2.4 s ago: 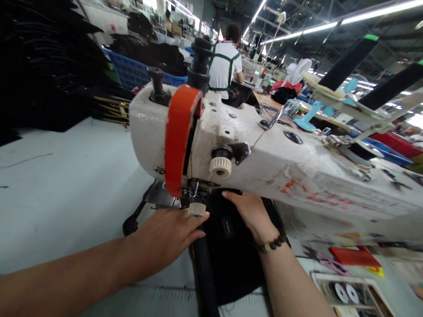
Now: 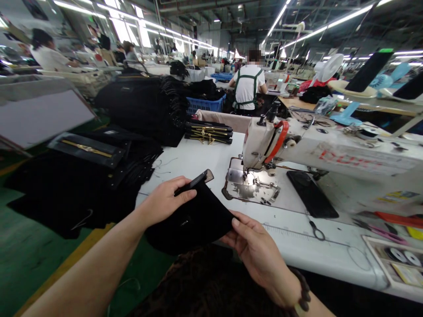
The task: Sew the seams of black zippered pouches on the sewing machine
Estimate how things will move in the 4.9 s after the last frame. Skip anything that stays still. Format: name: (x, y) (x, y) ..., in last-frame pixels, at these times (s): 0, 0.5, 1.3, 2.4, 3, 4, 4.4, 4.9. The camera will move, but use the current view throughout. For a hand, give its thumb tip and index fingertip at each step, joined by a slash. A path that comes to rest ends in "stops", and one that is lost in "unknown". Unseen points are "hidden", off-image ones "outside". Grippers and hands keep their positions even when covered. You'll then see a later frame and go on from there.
black pouch with gold zipper: (188, 217) (191, 210) (212, 202) (221, 179) (221, 178) (221, 173) (222, 169) (223, 168)
left hand: (198, 190)/(195, 190) (206, 187)/(205, 180) (233, 179)/(227, 180) (242, 163)/(239, 165) (241, 171)/(239, 170) (236, 193)/(243, 191) (236, 188)/(243, 186) (238, 187)/(244, 185)
right hand: (230, 219)/(218, 212) (229, 222)/(218, 223) (249, 219)/(240, 210) (247, 202)/(241, 195) (267, 213)/(260, 198) (254, 183)/(254, 186) (254, 184)/(255, 188) (255, 182)/(253, 184)

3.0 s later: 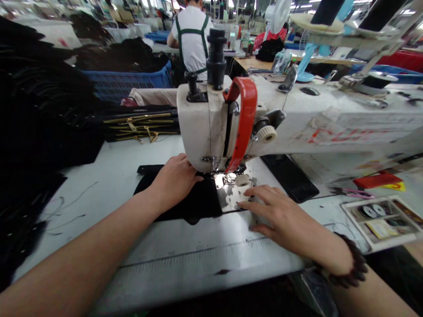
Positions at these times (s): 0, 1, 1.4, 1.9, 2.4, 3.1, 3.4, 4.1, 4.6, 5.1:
black pouch with gold zipper: (178, 194) (174, 189) (173, 183) (175, 181) (175, 185) (175, 189) (174, 189) (174, 190) (174, 188) (174, 181)
left hand: (203, 175)/(202, 171) (203, 213)/(212, 203) (202, 204)/(211, 195) (203, 202)/(212, 193) (202, 210)/(212, 202) (204, 216)/(214, 208) (205, 216)/(213, 208) (205, 214)/(211, 209) (203, 214)/(211, 208) (198, 204)/(209, 199)
right hand: (248, 225)/(235, 206) (224, 186)/(226, 185) (225, 187)/(227, 187) (225, 186)/(224, 184) (226, 185)/(225, 184) (225, 185)/(225, 185) (226, 185)/(225, 185) (222, 209)/(223, 210) (223, 212)/(216, 207) (220, 204)/(215, 198)

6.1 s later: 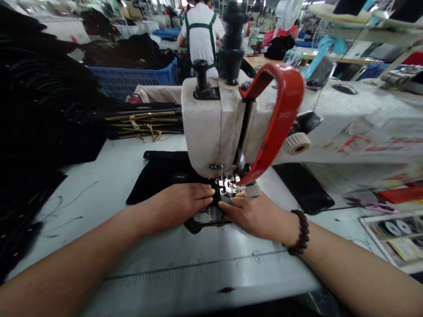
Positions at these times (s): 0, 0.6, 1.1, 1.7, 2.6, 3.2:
black pouch with gold zipper: (176, 178) (176, 170) (177, 164) (175, 162) (139, 268) outside
left hand: (202, 205)/(214, 201) (202, 191)/(212, 188) (202, 183)/(213, 181) (202, 182)/(212, 177) outside/(194, 300) outside
right hand: (226, 216)/(222, 208) (224, 207)/(219, 195) (223, 208)/(219, 197) (224, 206)/(226, 204) (224, 278)/(210, 263) (216, 261)/(207, 240)

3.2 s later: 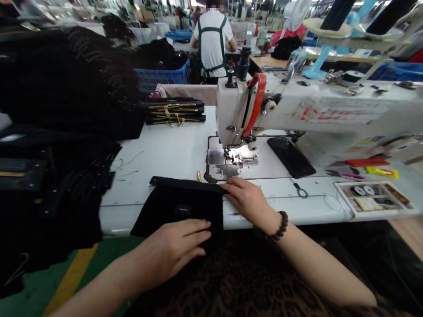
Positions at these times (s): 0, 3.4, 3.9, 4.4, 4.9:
black pouch with gold zipper: (15, 180) hidden hidden hidden (167, 242)

